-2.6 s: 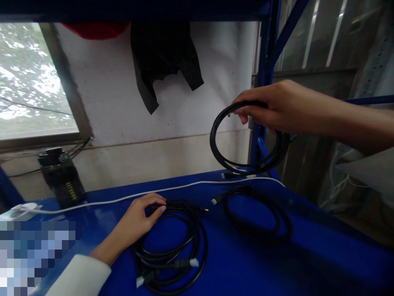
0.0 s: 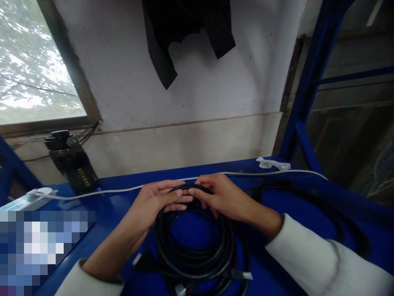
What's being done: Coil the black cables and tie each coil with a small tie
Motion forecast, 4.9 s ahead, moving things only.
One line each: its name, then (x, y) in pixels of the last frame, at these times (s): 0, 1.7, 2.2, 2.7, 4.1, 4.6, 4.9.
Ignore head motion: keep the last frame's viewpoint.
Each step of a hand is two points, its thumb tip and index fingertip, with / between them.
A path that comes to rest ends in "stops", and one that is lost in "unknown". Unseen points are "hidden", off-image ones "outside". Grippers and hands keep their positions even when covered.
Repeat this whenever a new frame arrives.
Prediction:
coiled black cable: (195, 234) (224, 223) stops
coiled black cable: (311, 219) (311, 219) (311, 219) (311, 219) hidden (316, 187) (311, 208)
right hand: (188, 191)/(197, 199) (244, 169)/(240, 163) unknown

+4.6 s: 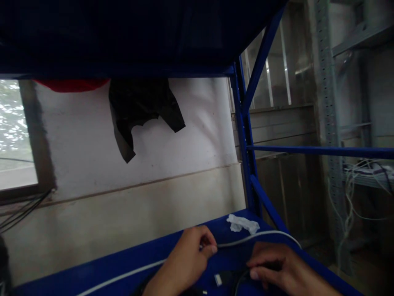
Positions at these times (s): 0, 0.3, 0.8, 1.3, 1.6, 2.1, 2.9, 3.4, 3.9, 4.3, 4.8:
coiled black cable: (265, 284) outside outside outside outside outside outside outside outside outside outside
left hand: (215, 248)/(217, 248) (147, 292)/outside outside (105, 281)/(108, 279) outside (124, 278)/(124, 283) (166, 276)/(171, 281) (160, 283)/(171, 283) (165, 284)/(168, 285) (165, 281)/(168, 284) (163, 279)/(170, 281)
right hand: (248, 273)/(253, 281) (250, 264)/(254, 272) (196, 236)/(196, 231) (158, 285)/(160, 281) (158, 286)/(159, 283) (156, 293)/(159, 282) (164, 287)/(169, 274) (159, 295)/(168, 276) outside/(166, 283) (164, 294)/(168, 285) (160, 288)/(172, 280)

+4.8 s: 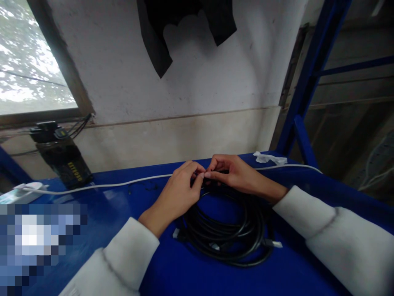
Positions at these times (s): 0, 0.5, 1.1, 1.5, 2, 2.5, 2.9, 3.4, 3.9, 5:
small black twist tie: hidden hidden (212, 163) (216, 160) (210, 167) (207, 163) (208, 164) (197, 160) (153, 158) hidden
left hand: (203, 174)/(209, 177) (208, 180)/(210, 174) (207, 179)/(209, 178) (207, 179)/(210, 178) (209, 176)/(212, 178) (208, 171)/(210, 172) (207, 171)/(212, 169) (200, 161)/(200, 164) (153, 155)/(153, 156) (161, 182)/(162, 185)
right hand: (204, 177)/(211, 176) (205, 169)/(209, 171) (206, 166)/(209, 169) (207, 163)/(210, 168) (206, 162)/(210, 170) (207, 161)/(210, 171) (206, 164)/(210, 171) (203, 173)/(207, 174) (202, 182)/(206, 176) (203, 184)/(205, 179)

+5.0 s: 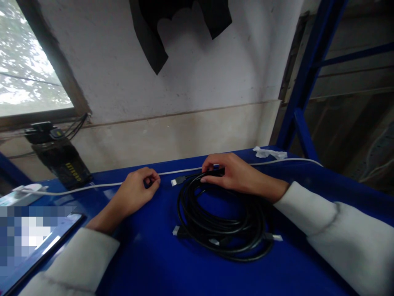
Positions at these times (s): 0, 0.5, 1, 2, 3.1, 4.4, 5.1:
left hand: (160, 180)/(161, 183) (164, 181)/(161, 184) (183, 163)/(188, 168) (203, 180)/(210, 175) (197, 171)/(205, 170) (198, 175)/(205, 182) (198, 175)/(207, 177)
right hand: (202, 181)/(204, 175) (202, 184)/(200, 173) (201, 184)/(198, 174) (204, 183)/(204, 171) (208, 189)/(205, 175) (202, 182)/(204, 179) (202, 181)/(204, 179)

